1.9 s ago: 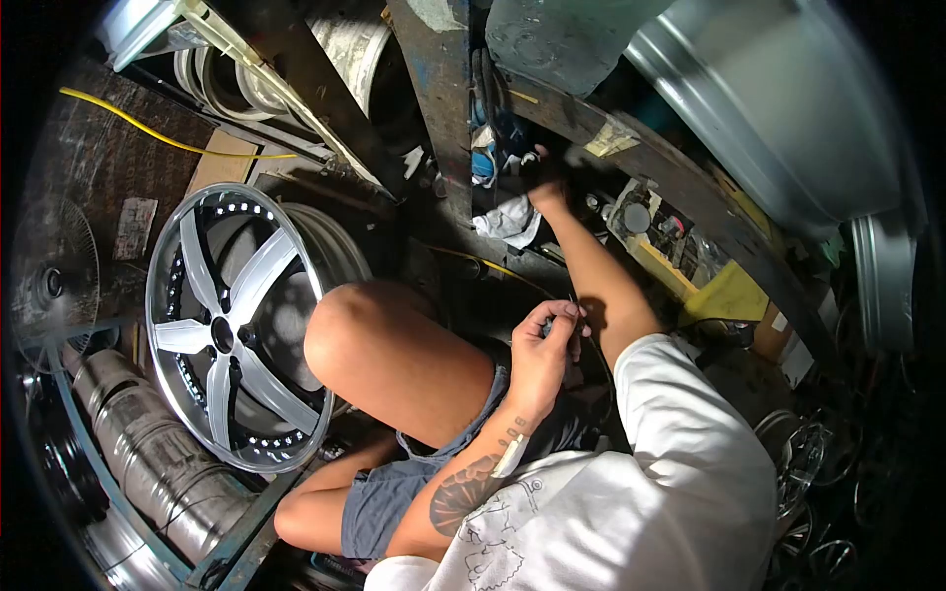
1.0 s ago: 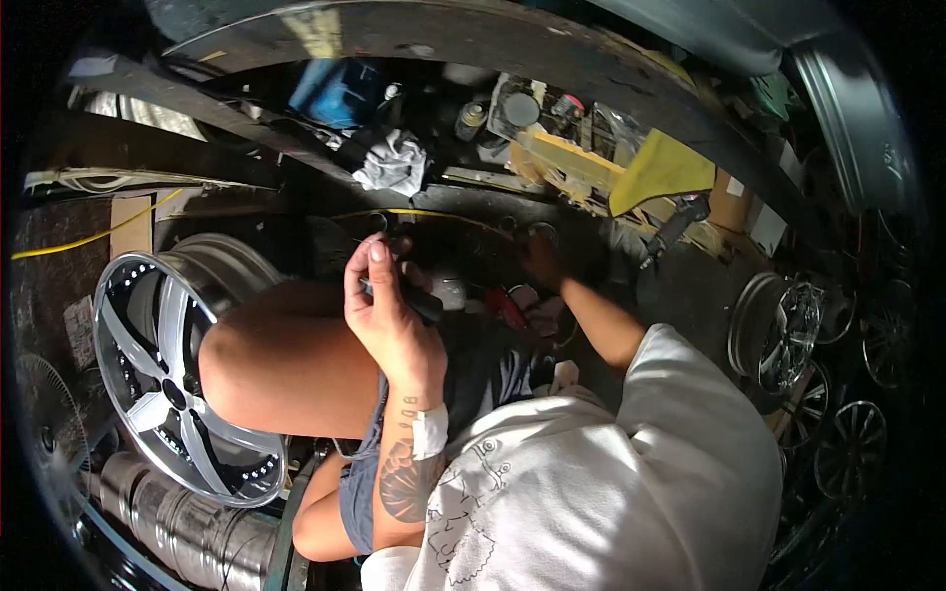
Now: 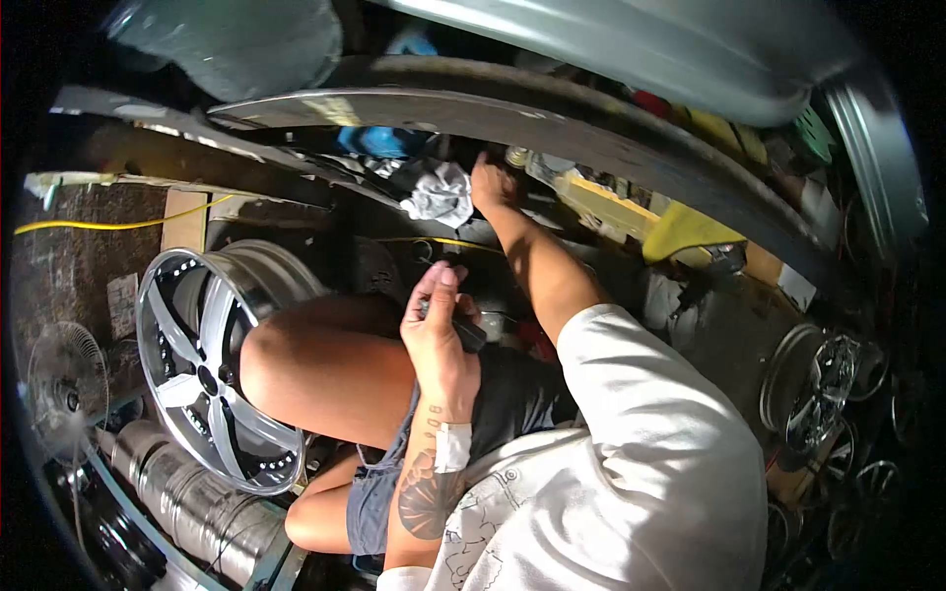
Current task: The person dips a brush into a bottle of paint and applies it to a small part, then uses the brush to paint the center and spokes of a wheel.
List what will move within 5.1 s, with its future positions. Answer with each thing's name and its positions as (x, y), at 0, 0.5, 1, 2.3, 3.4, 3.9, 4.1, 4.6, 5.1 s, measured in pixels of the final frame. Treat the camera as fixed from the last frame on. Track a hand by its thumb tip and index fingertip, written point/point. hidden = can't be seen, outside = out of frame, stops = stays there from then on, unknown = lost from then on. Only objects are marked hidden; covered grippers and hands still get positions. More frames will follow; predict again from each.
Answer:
small dark paint bottle: (461, 328) (473, 325) (465, 319) (480, 342) (485, 345) (480, 344) (471, 342) (467, 338) (480, 332)
plastic bottle with orange lid: hidden hidden hidden (468, 313) (473, 304) (474, 274) (477, 205) (477, 184) hidden
left hand: (443, 275)/(449, 269) (454, 269)/(463, 266) (443, 268)/(457, 266) (452, 287)/(462, 298) (455, 285)/(464, 300) (452, 286)/(463, 295) (441, 287)/(450, 295) (439, 288)/(447, 295) (453, 283)/(460, 293)
right hand: (482, 170)/(486, 161) (485, 174)/(493, 165) (486, 182)/(500, 162) (567, 298)/(507, 251) (570, 284)/(507, 247) (511, 285)/(515, 235) (476, 224)/(496, 197) (514, 249)/(515, 230) (538, 355)/(543, 341)

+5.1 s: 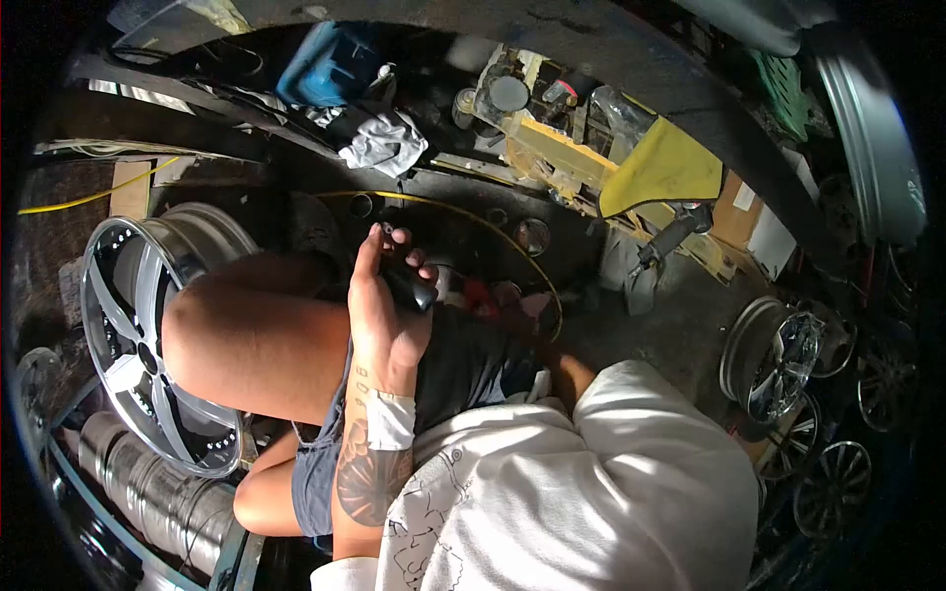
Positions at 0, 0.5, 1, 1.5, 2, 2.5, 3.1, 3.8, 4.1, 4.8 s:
small dark paint bottle: (409, 285) (406, 283) (400, 278) (401, 268) (375, 251) (386, 238) (388, 241) (383, 246) (393, 245) (395, 255)
red oil can with long spout: (479, 297) (495, 290) (508, 281) (514, 280) (479, 329) (490, 326) (499, 311) (496, 309) (516, 293) hidden
left hand: (378, 229)/(386, 240) (376, 231)/(390, 232) (365, 234)/(382, 232) (364, 225)/(379, 226) (387, 217)/(393, 223) (404, 208)/(405, 208) (401, 207)/(413, 208) (394, 211)/(415, 217) (408, 214)/(422, 216) (430, 220)/(427, 217)
right hand: (486, 315)/(492, 300) (506, 307)/(497, 278) (510, 291)/(521, 283) (519, 292)/(521, 271) (467, 344)/(473, 294) (476, 339)/(483, 304) (482, 325)/(497, 287) (483, 321)/(493, 281) (505, 306)/(503, 277) (481, 249)/(475, 231)

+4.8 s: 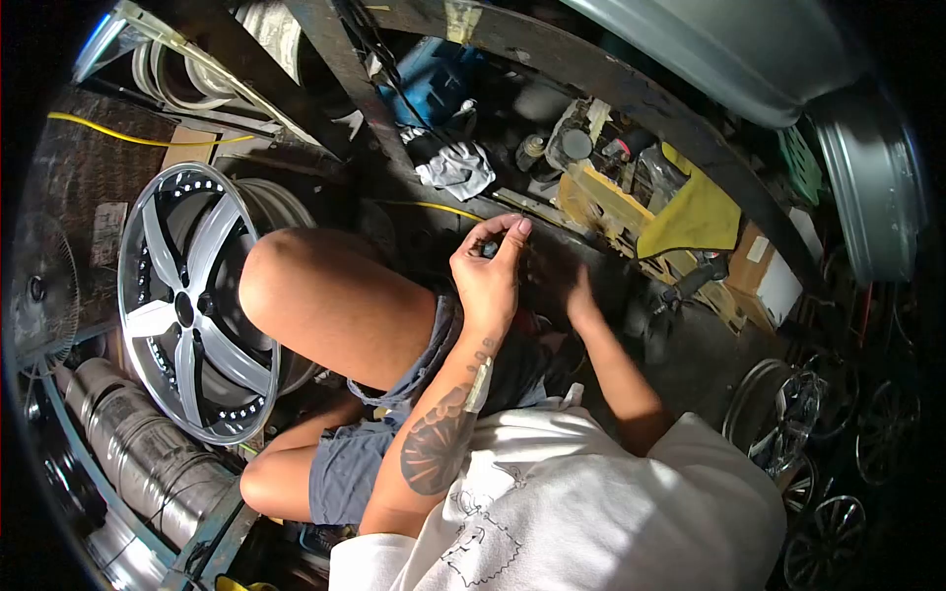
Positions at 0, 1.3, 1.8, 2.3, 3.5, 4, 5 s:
small dark paint bottle: (489, 248) (554, 253) (518, 260) (461, 350) (309, 409) (318, 413) (271, 426)
small dark bottle cap: hidden (545, 252) (509, 259) hidden (294, 426) (301, 430) (256, 433)
left hand: (525, 225)/(518, 224) (398, 413)/(328, 388) (433, 406)/(402, 362) (455, 405)/(419, 346) (327, 406)/(298, 385) (334, 414)/(309, 391) (293, 422)/(264, 401)
right hand: (538, 269)/(534, 255) (543, 271)/(541, 250) (513, 276)/(514, 256) (480, 368)/(460, 333) (537, 267)/(540, 261) (561, 253)/(562, 249) (554, 244)/(555, 237)

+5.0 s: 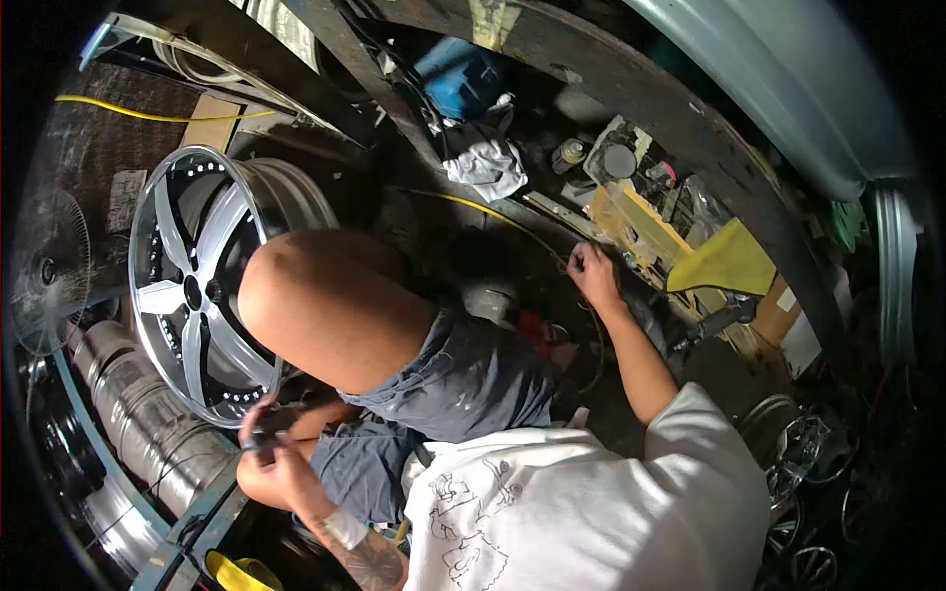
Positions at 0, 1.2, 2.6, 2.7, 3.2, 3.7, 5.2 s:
small dark paint bottle: (268, 436) (253, 452) (115, 424) (130, 414) (126, 418) (142, 398) (165, 379)
small dark bottle cap: (253, 442) (246, 467) (109, 428) (126, 415) (122, 417) (139, 403) (160, 387)
left hand: (289, 435)/(262, 409) (275, 454)/(254, 433) (122, 425)/(113, 413) (133, 414)/(124, 404) (132, 419)/(123, 412) (144, 396)/(138, 387) (164, 377)/(161, 369)
right hand: (581, 259)/(583, 252) (545, 312)/(545, 307) unknown

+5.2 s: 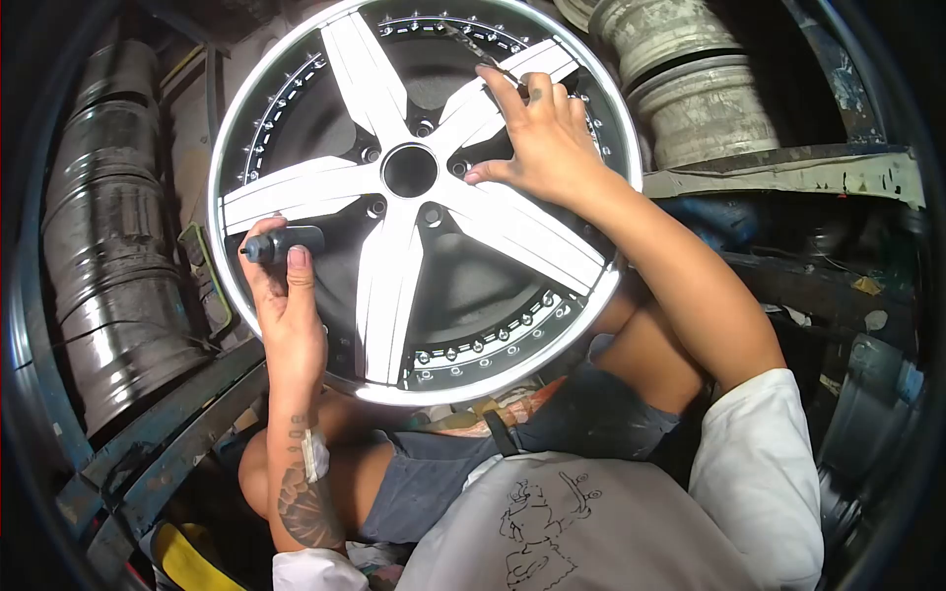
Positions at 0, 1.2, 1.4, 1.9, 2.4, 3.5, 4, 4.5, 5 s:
small dark paint bottle: (284, 245) (301, 221) (314, 224) (249, 213) (219, 181) (196, 184) (196, 187) (334, 175) (434, 241)
thin paintbrush: (491, 62) (496, 64) (521, 28) (509, 69) (492, 131) (475, 184) (470, 206) (498, 168) (529, 200)
small dark bottle cap: (259, 250) (274, 223) (285, 224) (222, 202) (212, 172) (172, 180) (174, 181) (333, 154) (460, 227)
left hand: (297, 248)/(277, 218) (335, 229)/(308, 184) (328, 231)/(299, 188) (276, 224)/(256, 182) (251, 193)/(228, 161) (213, 191)/(202, 169) (219, 192)/(207, 164) (363, 204)/(327, 157) (424, 267)/(422, 206)
right hand: (481, 166)/(491, 70) (514, 132)/(498, 83) (531, 101)/(525, 70) (582, 167)/(555, 143) (523, 205)/(480, 144) (513, 227)/(461, 197) (500, 238)/(460, 217) (469, 198)/(468, 159) (468, 252)/(491, 204)

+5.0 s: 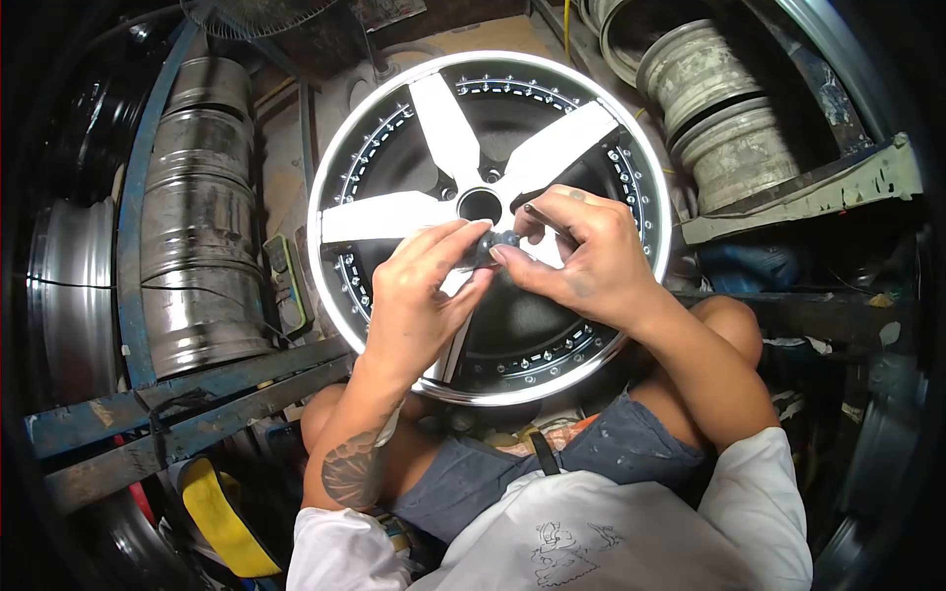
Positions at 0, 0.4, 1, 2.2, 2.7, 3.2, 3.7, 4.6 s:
small dark paint bottle: (488, 248) (498, 293) (509, 295) (504, 298) (498, 308) (494, 313) (488, 313) (501, 314)
thin paintbrush: (550, 223) (555, 272) (542, 259) (561, 272) (557, 313) (593, 317) (591, 322) (594, 233)
small dark bottle cap: (506, 241) (520, 285) (528, 286) (525, 285) (525, 287) (525, 290) (517, 297) (521, 249)
left hand: (481, 270)/(482, 225) (497, 318)/(502, 269) (515, 313)/(523, 279) (509, 313)/(518, 278) (499, 314)/(513, 297) (491, 341)/(501, 291) (487, 339)/(495, 285) (498, 345)/(507, 289)
right hand: (509, 256)/(525, 226) (517, 295)/(540, 271) (520, 283)/(540, 271) (528, 285)/(543, 264) (565, 288)/(517, 276) (535, 300)/(518, 275) (531, 303)/(510, 278) (536, 270)/(524, 232)

